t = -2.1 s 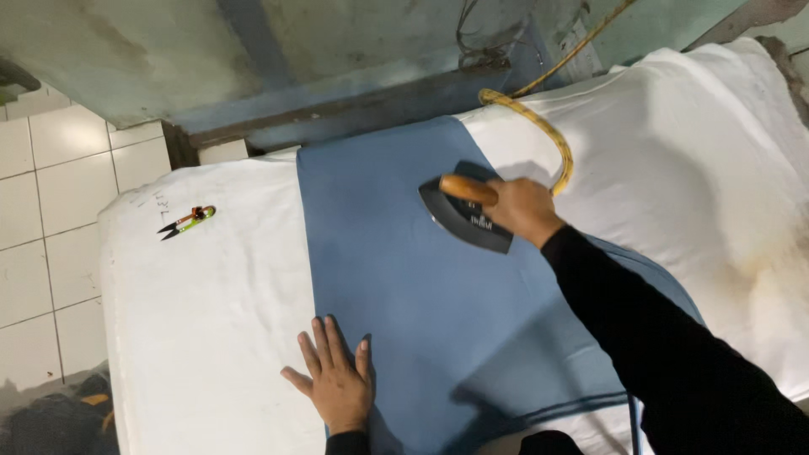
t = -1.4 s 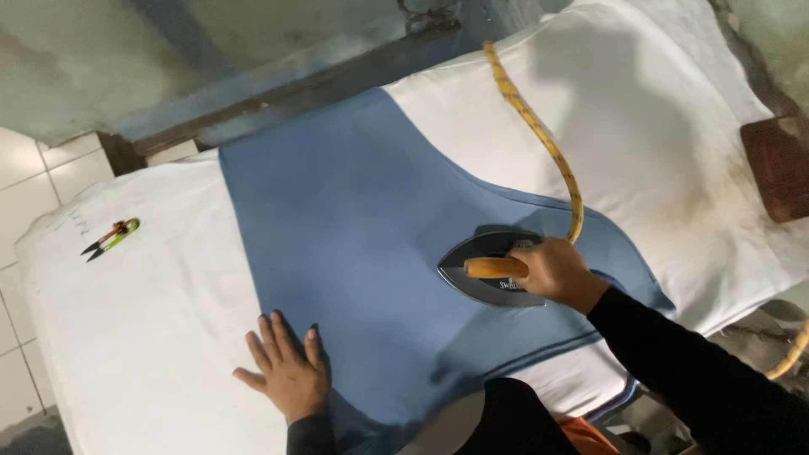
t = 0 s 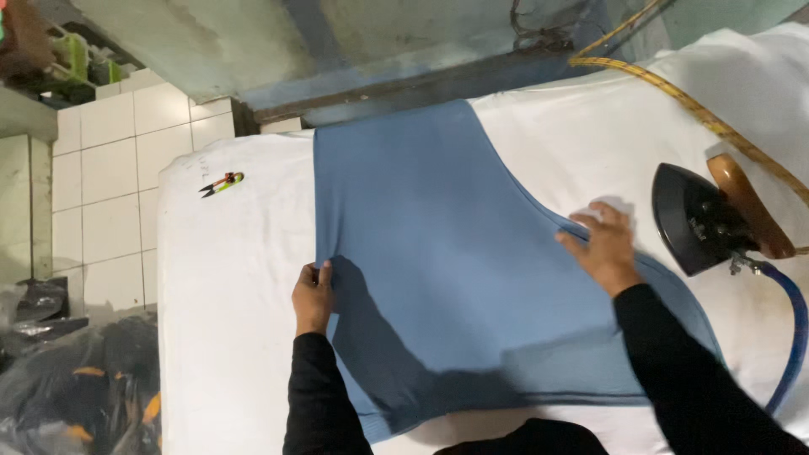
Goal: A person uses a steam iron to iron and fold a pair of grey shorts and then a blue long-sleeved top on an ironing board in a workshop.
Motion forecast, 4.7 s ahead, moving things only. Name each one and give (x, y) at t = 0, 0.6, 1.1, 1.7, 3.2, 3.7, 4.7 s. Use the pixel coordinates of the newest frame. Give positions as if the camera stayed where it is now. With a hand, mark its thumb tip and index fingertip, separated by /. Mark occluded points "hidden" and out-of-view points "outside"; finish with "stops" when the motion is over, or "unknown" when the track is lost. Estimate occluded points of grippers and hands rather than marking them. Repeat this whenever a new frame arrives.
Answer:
steam iron with wooden handle: (710, 217) (710, 217) (710, 217) (710, 217) (710, 217) (710, 217) (590, 279)
blue garment: (455, 272) (454, 290) (454, 337) (437, 307) (444, 316) stops
left hand: (327, 268)/(325, 275) (338, 386)/(341, 394) (355, 400)/(347, 390) (361, 207)/(350, 181) (394, 220)/(377, 187) (441, 263)/(420, 225) (373, 370)/(347, 354)
right hand: (573, 238)/(584, 222) (634, 347)/(626, 328) (602, 332)/(597, 315) (448, 212)/(447, 198) (424, 225)/(431, 188) (497, 261)/(502, 228) (611, 307)/(597, 254)

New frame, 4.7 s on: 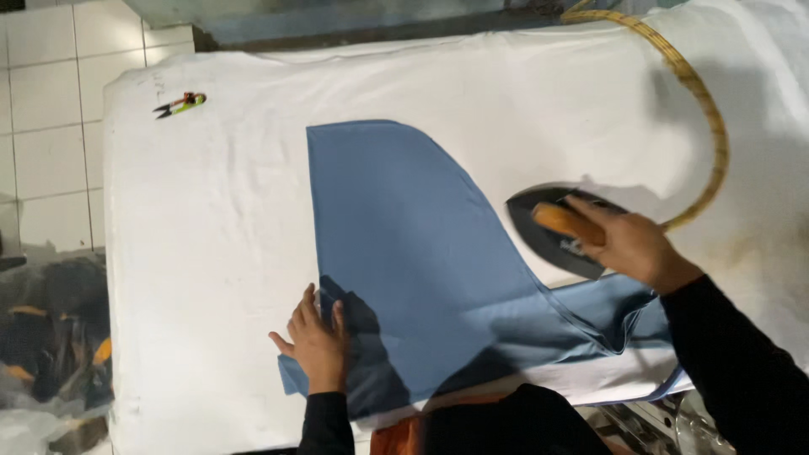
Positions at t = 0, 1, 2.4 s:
steam iron with wooden handle: (564, 229) (364, 238) (497, 228)
left hand: (345, 308)/(317, 292) (325, 341)/(324, 345) (367, 401)/(361, 394)
right hand: (581, 255)/(574, 204) (394, 237)/(386, 232) (519, 239)/(520, 223)

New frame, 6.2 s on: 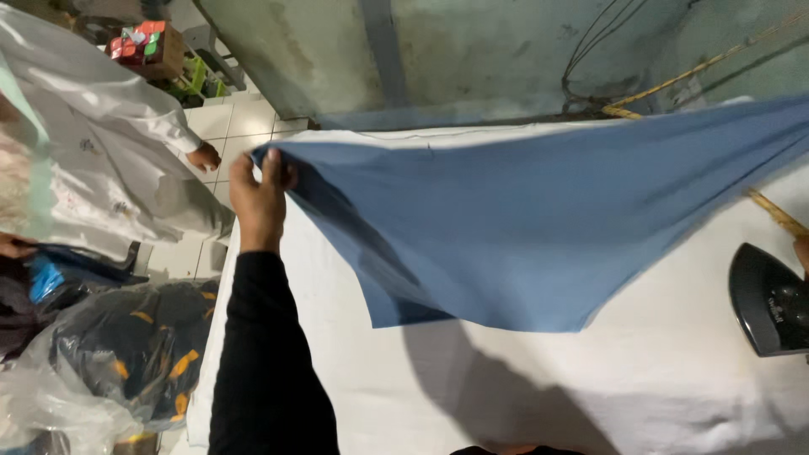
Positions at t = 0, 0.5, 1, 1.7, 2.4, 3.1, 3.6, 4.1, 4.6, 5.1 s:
blue garment: (499, 221) (491, 51) (474, 276) (461, 277) (462, 267) (458, 269) (460, 259) (478, 254) (459, 261) (459, 261)
left hand: (271, 158)/(272, 162) (126, 55)/(116, 52) (308, 374)/(306, 381) (561, 443)/(556, 394) (402, 376)/(378, 370) (398, 375)/(381, 358) (384, 276)/(368, 257) (412, 157)/(400, 166) (422, 143)/(404, 138) (443, 206)/(426, 178)

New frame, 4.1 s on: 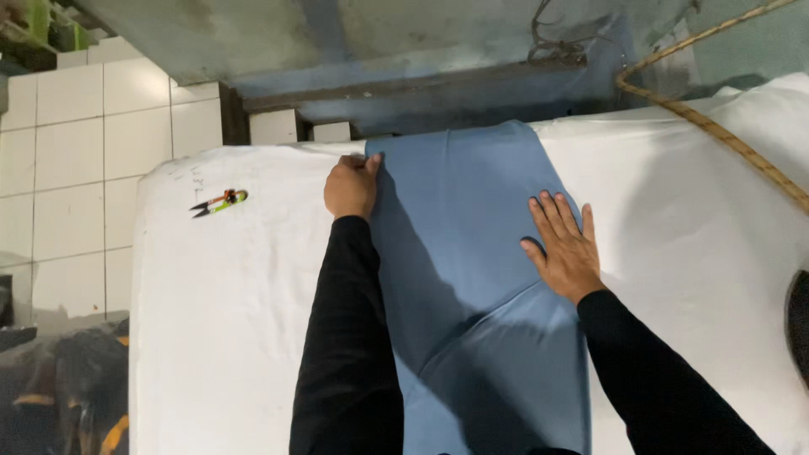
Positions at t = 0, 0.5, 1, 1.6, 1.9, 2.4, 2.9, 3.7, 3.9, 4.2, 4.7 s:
steam iron with wooden handle: (799, 326) (799, 326) (799, 326) (799, 326) (799, 326) outside (585, 356) (468, 416) (498, 356) (594, 307) (799, 370)
blue garment: (478, 284) (454, 294) stops
left hand: (380, 163)/(363, 172) (399, 153)/(367, 142) (451, 271)/(422, 232) (516, 454)/(477, 415) (533, 450)/(507, 415) outside outside outside outside outside outside
right hand: (523, 249)/(533, 210) (525, 253)/(535, 213) (544, 236)/(535, 210) (600, 438)/(589, 408) (784, 418)/(787, 400) outside (631, 396)/(603, 354) outside/(484, 443) (528, 391)/(527, 382) (636, 336)/(635, 325) outside

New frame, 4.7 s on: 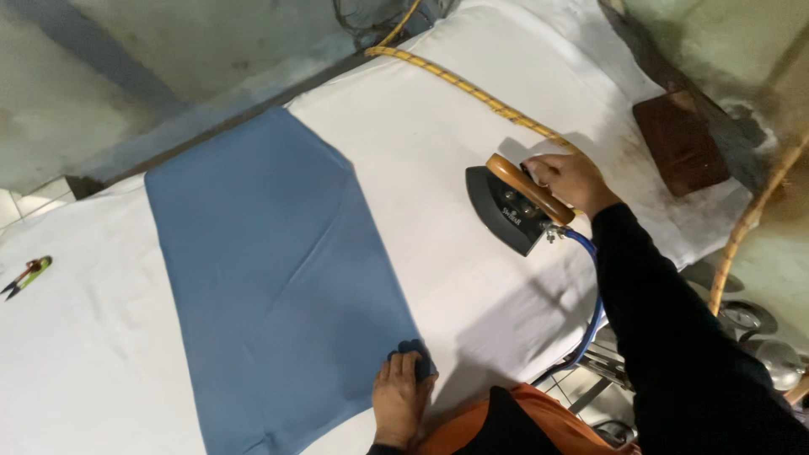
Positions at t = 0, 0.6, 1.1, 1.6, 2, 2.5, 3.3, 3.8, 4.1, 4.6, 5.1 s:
blue garment: (281, 284) (278, 298) (283, 280) (249, 310) (224, 300) (210, 306) (248, 269) (216, 253) (214, 254) (246, 256) (253, 250)
left hand: (436, 383)/(419, 367) (425, 375)/(420, 377) (382, 410)/(382, 400) outside outside (267, 380)/(214, 370) (201, 263)/(161, 248) (222, 251)/(175, 237) (222, 251)/(177, 238) (195, 231)/(158, 219) (208, 225)/(170, 214)
right hand: (531, 171)/(528, 171) (494, 147)/(486, 132) (341, 185)/(342, 177) (176, 243)/(161, 226) (242, 375)/(235, 383) (199, 237)/(193, 242) (248, 131)/(268, 126) (229, 149)/(220, 152) (211, 107)/(200, 93) (232, 135)/(269, 142) (242, 140)/(251, 112)

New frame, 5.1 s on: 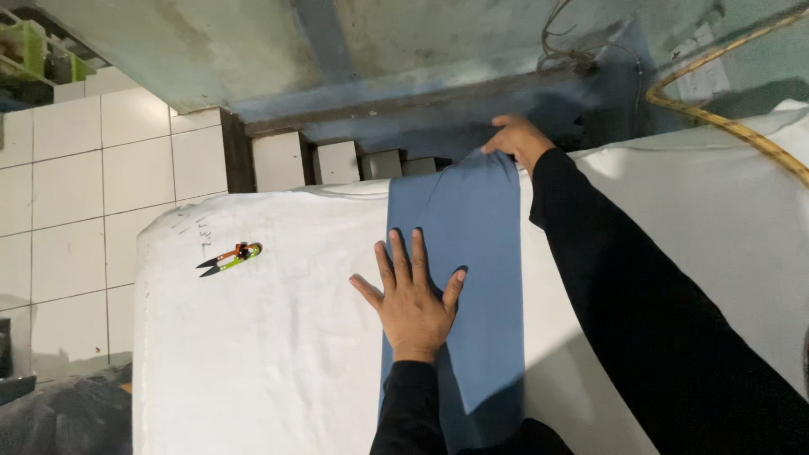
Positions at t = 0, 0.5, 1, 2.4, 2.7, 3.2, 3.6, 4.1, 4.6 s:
blue garment: (458, 297) (439, 327) (445, 399) (449, 426) (452, 393) (433, 402) outside outside outside
left hand: (467, 278)/(417, 240) (370, 360)/(387, 305) (410, 426)/(383, 413) outside/(490, 407) (546, 451)/(500, 395) (552, 439)/(520, 381) outside outside outside
right hand: (481, 159)/(497, 128) (495, 300)/(463, 278) (523, 396)/(502, 407) (529, 268)/(532, 265) (513, 232)/(521, 232) (488, 257)/(476, 236) (487, 446)/(438, 388) outside outside

